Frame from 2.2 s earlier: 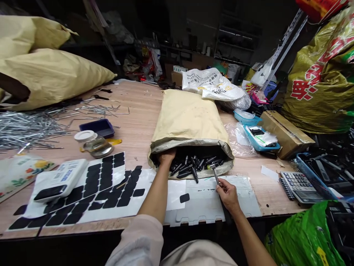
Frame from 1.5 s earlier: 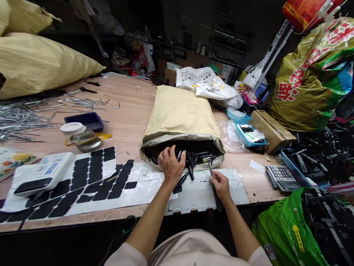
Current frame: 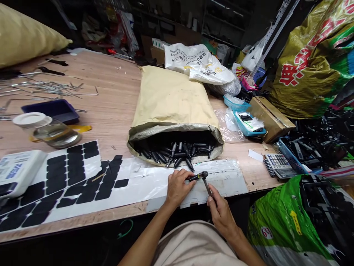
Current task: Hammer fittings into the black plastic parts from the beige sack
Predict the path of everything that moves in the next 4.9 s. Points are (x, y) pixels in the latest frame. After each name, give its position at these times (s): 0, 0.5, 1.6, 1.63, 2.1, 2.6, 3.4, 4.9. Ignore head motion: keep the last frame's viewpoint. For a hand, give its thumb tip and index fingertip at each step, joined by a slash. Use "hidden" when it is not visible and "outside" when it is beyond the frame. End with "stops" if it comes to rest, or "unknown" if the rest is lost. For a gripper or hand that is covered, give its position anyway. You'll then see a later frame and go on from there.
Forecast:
small hammer: (209, 192) (206, 190) hidden hidden (220, 177) stops
black plastic part: (194, 178) (192, 178) (196, 177) (197, 177) (197, 219) hidden hidden hidden
black plastic part: hidden hidden hidden hidden hidden hidden (186, 168) (195, 177)
left hand: (194, 180)/(195, 176) (193, 180)/(196, 176) (193, 181)/(194, 177) (193, 182)/(194, 179) (195, 224)/(193, 222) (195, 199)/(194, 199) (186, 172)/(183, 175) (195, 179)/(195, 175)

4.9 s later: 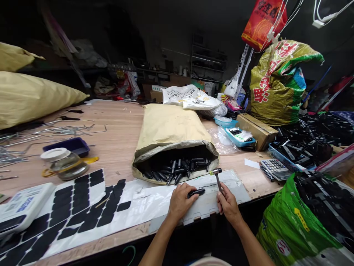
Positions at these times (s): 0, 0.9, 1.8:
small hammer: (220, 188) (221, 189) (210, 207)
right hand: (217, 191)/(217, 182) (221, 192)/(219, 181) (211, 213)/(206, 196)

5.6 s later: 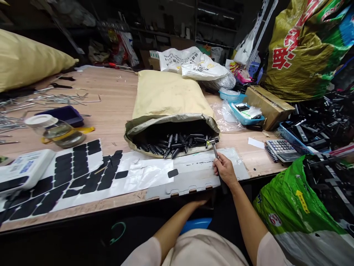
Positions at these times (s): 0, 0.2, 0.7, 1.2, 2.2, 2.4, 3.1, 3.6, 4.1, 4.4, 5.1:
small hammer: (217, 157) (217, 157) (217, 157) (217, 157) (217, 158) (217, 157) (216, 165) (203, 179) (206, 177) (215, 163) (221, 157)
black plastic part: hidden hidden hidden hidden hidden hidden (194, 167) (190, 167) (191, 167) (193, 166) (200, 215)
right hand: (214, 158)/(212, 153) (214, 158)/(212, 153) (214, 159)/(212, 153) (215, 158)/(212, 153) (214, 159)/(212, 153) (214, 158)/(213, 153) (214, 170)/(213, 162) (203, 186)/(201, 174) (207, 185)/(204, 173) (214, 169)/(214, 159) (219, 158)/(219, 152)

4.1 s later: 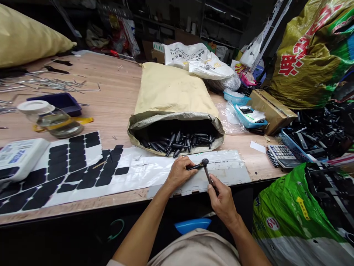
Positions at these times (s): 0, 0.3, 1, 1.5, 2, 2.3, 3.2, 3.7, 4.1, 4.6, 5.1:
small hammer: (210, 179) (219, 165) (225, 159) (224, 158) (224, 159) (224, 159) (203, 180) (205, 179) (220, 160) stops
black plastic part: (194, 167) (195, 167) (200, 215) hidden hidden hidden hidden hidden hidden hidden hidden
black plastic part: hidden hidden (207, 150) (207, 150) (207, 155) (196, 164) (189, 166) (190, 166) (194, 165) (203, 213) hidden
left hand: (195, 169)/(195, 169) (195, 170)/(194, 169) (199, 218)/(197, 218) (216, 192)/(220, 189) (204, 156)/(205, 156) (194, 166)/(195, 163) (192, 167)/(194, 166) (193, 167)/(194, 165) (193, 166)/(192, 164) (200, 214)/(200, 212) (184, 148)/(182, 151)
right hand: (210, 186)/(207, 174) (218, 171)/(217, 161) (223, 160)/(222, 154) (223, 160)/(221, 154) (223, 159)/(221, 153) (223, 160)/(221, 154) (203, 186)/(199, 173) (206, 184)/(202, 172) (219, 162)/(218, 155) (218, 163)/(216, 156) (218, 163)/(216, 156)

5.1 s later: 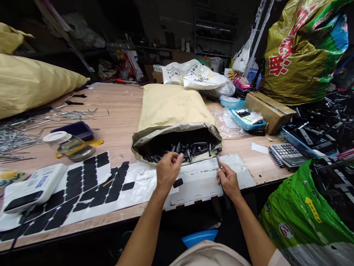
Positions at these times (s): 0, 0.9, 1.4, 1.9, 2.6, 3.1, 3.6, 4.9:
small hammer: (220, 166) (220, 168) (210, 189) (211, 188) (224, 169) (224, 168) (224, 168) (210, 190)
black plastic part: hidden (197, 177) (195, 177) (195, 177) (208, 226) hidden hidden hidden
black plastic part: hidden hidden hidden hidden hidden hidden (180, 156) (196, 179)
left hand: (183, 158)/(182, 161) (200, 178)/(198, 173) (197, 178)/(200, 176) (197, 178)/(200, 176) (206, 229)/(208, 226) (211, 219)/(212, 217) (179, 156)/(179, 153) (197, 181)/(201, 178)
right hand: (218, 169)/(216, 162) (219, 175)/(218, 165) (211, 196)/(205, 183) (213, 194)/(208, 182) (223, 171)/(221, 165) (224, 171)/(221, 164) (223, 171)/(220, 164) (212, 199)/(207, 185)

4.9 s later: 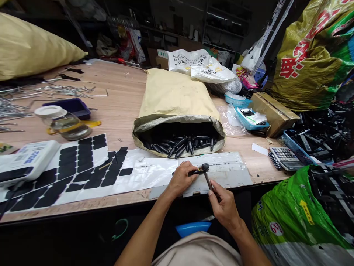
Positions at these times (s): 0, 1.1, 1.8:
small hammer: (210, 185) (228, 163) (227, 164)
left hand: (196, 174)/(200, 172) (196, 175)/(200, 172) (199, 225)/(202, 213)
right hand: (211, 193)/(207, 180) (227, 164)/(226, 158) (226, 165)/(225, 158)

